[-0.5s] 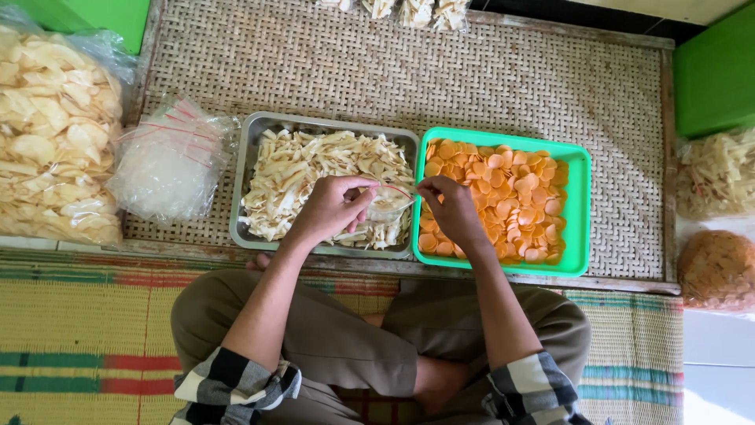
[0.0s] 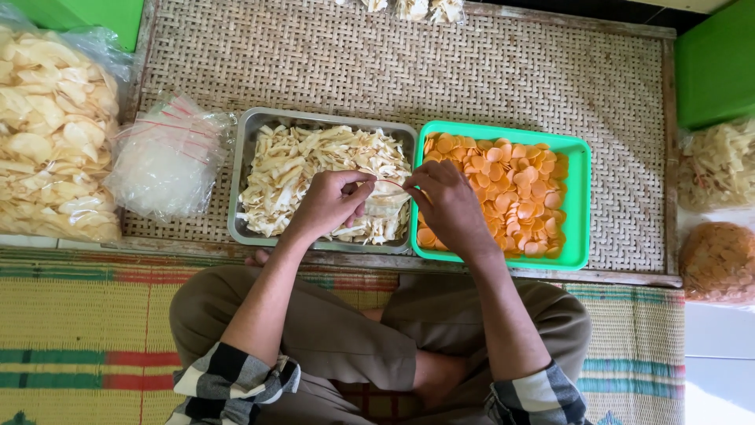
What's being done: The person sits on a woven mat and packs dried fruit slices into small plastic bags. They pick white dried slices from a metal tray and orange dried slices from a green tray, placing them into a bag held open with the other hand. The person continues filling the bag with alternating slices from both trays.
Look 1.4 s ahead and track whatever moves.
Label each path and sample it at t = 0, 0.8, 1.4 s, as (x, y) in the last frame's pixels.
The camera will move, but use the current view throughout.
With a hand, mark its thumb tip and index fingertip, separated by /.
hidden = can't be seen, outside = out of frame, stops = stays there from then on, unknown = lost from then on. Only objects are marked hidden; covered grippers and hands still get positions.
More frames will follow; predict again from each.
right hand: (408, 188)/(408, 186) (428, 187)/(420, 177) (415, 201)/(415, 199)

